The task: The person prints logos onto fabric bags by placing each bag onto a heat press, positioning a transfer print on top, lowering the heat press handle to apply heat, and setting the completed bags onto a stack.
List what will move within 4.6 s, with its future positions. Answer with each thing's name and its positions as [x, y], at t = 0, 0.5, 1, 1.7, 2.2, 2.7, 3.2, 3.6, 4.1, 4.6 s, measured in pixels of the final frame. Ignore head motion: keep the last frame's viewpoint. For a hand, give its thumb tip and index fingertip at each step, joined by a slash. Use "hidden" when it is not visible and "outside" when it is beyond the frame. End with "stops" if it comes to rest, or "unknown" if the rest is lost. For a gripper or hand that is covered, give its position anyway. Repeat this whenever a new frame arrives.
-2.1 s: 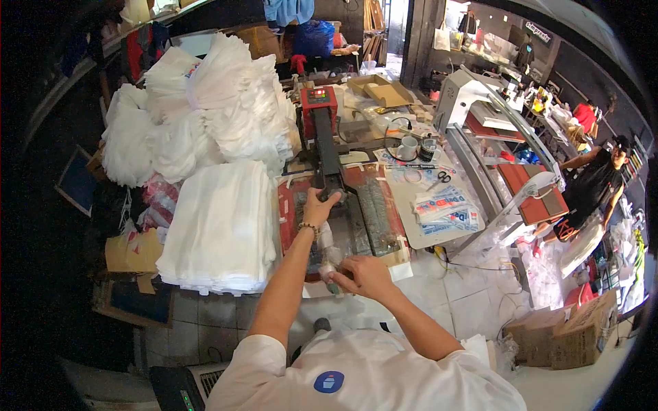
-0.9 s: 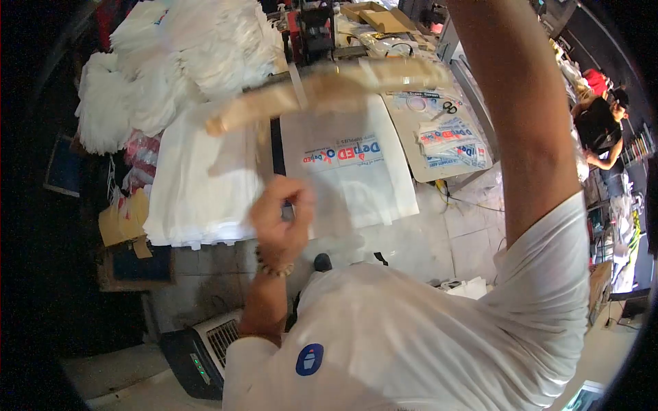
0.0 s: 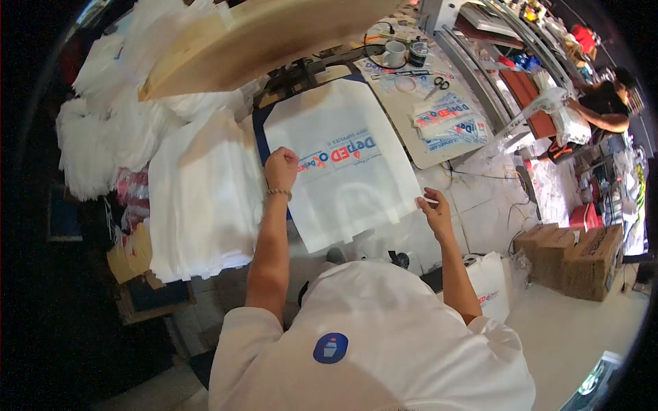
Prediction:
white fabric bag: [341, 161] [341, 157] [402, 171] [498, 296] [477, 298] [488, 274] stops
white fabric bag: hidden hidden hidden hidden hidden hidden [206, 195] [198, 201] [227, 221] [358, 205]
clear logo transfer film: hidden hidden hidden hidden hidden hidden [442, 119] [442, 117] [469, 96] [469, 119]
left hand: [299, 155]/[296, 155] [367, 201]/[366, 200] [388, 265]/[388, 256] [404, 255]/[401, 248] [394, 264]/[389, 259] [245, 179]/[245, 184] [161, 201]/[144, 219] [125, 202]/[123, 202] [191, 238]/[180, 229] [371, 143]/[371, 118]
right hand: [418, 195]/[425, 185] [417, 185]/[419, 178] [441, 178]/[437, 160] [476, 301]/[481, 310] [455, 302]/[452, 305] [473, 186]/[475, 184] [448, 127]/[441, 116] [453, 123]/[453, 119] [479, 104]/[476, 104] [477, 115]/[478, 112]

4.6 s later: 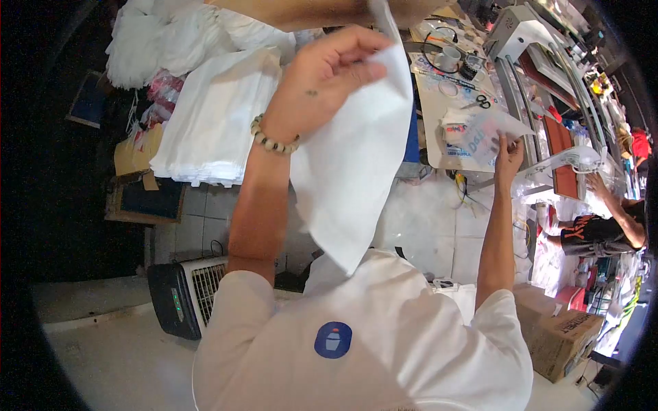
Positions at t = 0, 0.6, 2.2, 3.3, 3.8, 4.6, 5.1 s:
heat press upper platen with handle: [308, 10] [308, 10] hidden [343, 118] [349, 112] stops
white fabric bag: [352, 154] [358, 123] stops
clear logo transfer film: [493, 136] [444, 66] [358, 107] stops
left hand: [370, 78]/[378, 60] [302, 120]/[296, 114] unknown
right hand: [502, 134]/[504, 132] [436, 96]/[431, 81] unknown

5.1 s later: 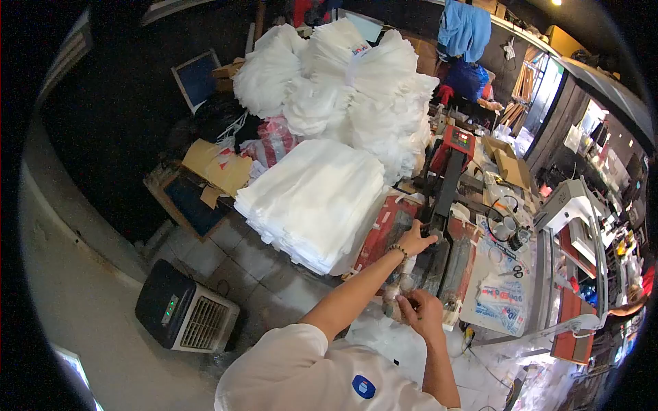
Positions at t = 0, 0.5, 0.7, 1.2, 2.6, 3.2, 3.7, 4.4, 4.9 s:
heat press upper platen with handle: [422, 252] [422, 252] [422, 252] [422, 252] [429, 254] [446, 252] [457, 208] [465, 162] [465, 162]
left hand: [436, 236]/[419, 221] [437, 236]/[421, 223] [437, 236]/[421, 224] [438, 236]/[422, 224] [437, 235]/[421, 226] [455, 214]/[446, 211] unknown
right hand: [401, 296]/[409, 300] [410, 303]/[410, 296] [410, 304]/[410, 297] [409, 303]/[410, 297] [408, 301]/[410, 297] [426, 284]/[442, 294] unknown

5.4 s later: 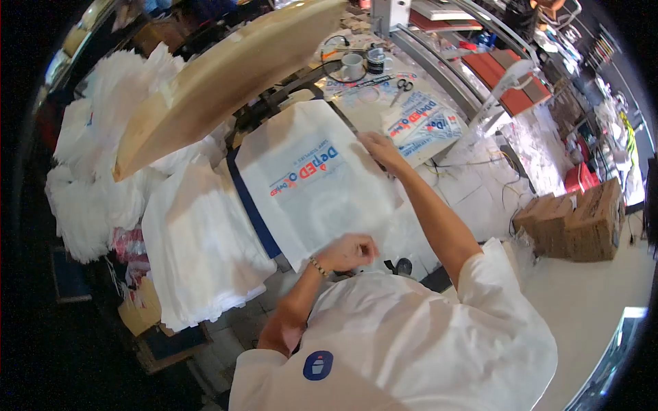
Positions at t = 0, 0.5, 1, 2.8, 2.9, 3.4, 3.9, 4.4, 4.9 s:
white fabric bag: [314, 180] [492, 183] [505, 277] hidden hidden [491, 261] stops
white fabric bag: hidden hidden hidden [200, 243] [200, 243] [198, 244] [195, 263] [263, 252] [299, 193]
clear logo transfer film: hidden hidden hidden [412, 122] [412, 122] [413, 122] [412, 122] [431, 115] [449, 134]
left hand: [370, 261]/[370, 257] [385, 275]/[383, 269] [390, 257]/[385, 252] [171, 259]/[159, 256] [170, 251]/[157, 253] [145, 263]/[139, 268] [136, 265]/[130, 263] [212, 267]/[206, 262] [244, 232]/[241, 235]
right hand: [357, 140]/[357, 137] [494, 219]/[505, 200] [489, 293]/[491, 302] [420, 131]/[413, 118] [420, 131]/[411, 118] [423, 130]/[417, 123] [425, 108]/[427, 107] [445, 113]/[446, 112] [457, 139]/[455, 135]

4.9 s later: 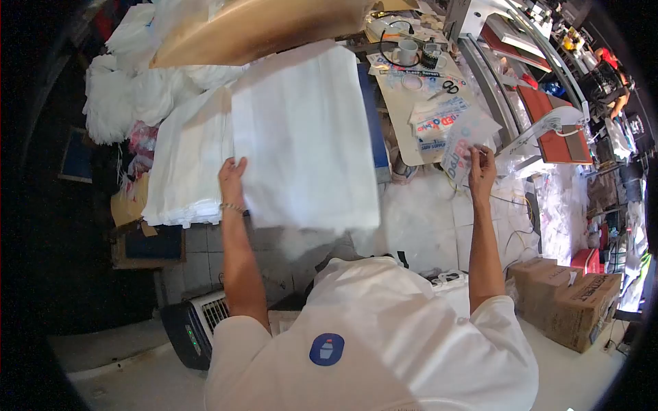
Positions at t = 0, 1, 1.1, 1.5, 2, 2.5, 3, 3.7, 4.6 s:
heat press upper platen with handle: [262, 29] [262, 29] [262, 29] [263, 33] [332, 114] [328, 136] [311, 131] stops
white fabric bag: [306, 139] [371, 191] stops
clear logo transfer film: [470, 142] [321, 130] [321, 132] [322, 130] hidden hidden hidden hidden hidden
left hand: [243, 155]/[239, 156] [218, 12]/outside outside outside [298, 197]/[287, 152] [343, 196]/[323, 193] [311, 120]/[305, 119] [310, 107]/[306, 104] [310, 109]/[306, 104]
right hand: [474, 147]/[474, 143] [318, 150]/[313, 138] [320, 151]/[314, 138] [320, 149]/[312, 136] [359, 226]/[367, 227] [360, 238]/[371, 236] [294, 207]/[306, 201] [284, 200]/[304, 197] [284, 203]/[307, 201]

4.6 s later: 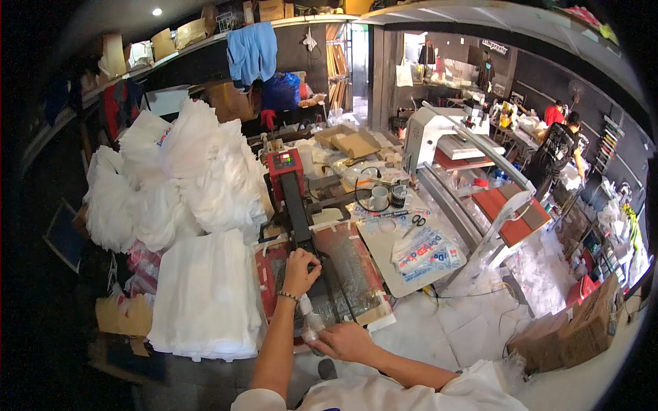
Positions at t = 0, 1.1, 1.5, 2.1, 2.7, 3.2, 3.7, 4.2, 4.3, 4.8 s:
heat press upper platen with handle: [324, 283] [324, 283] [324, 283] [321, 282] [323, 269] [304, 224] [291, 191] [279, 188] stops
white fabric bag: [380, 323] [380, 323] [380, 323] [380, 323] [380, 323] [380, 323] [380, 323] [325, 281] stops
left hand: [319, 265]/[315, 261] [319, 265]/[315, 262] [318, 265]/[315, 261] [308, 256]/[297, 248] [294, 229]/[285, 226] unknown
right hand: [314, 342]/[330, 339] [314, 342]/[330, 339] [314, 342]/[330, 338] [313, 342]/[329, 338] [291, 317]/[331, 307] unknown

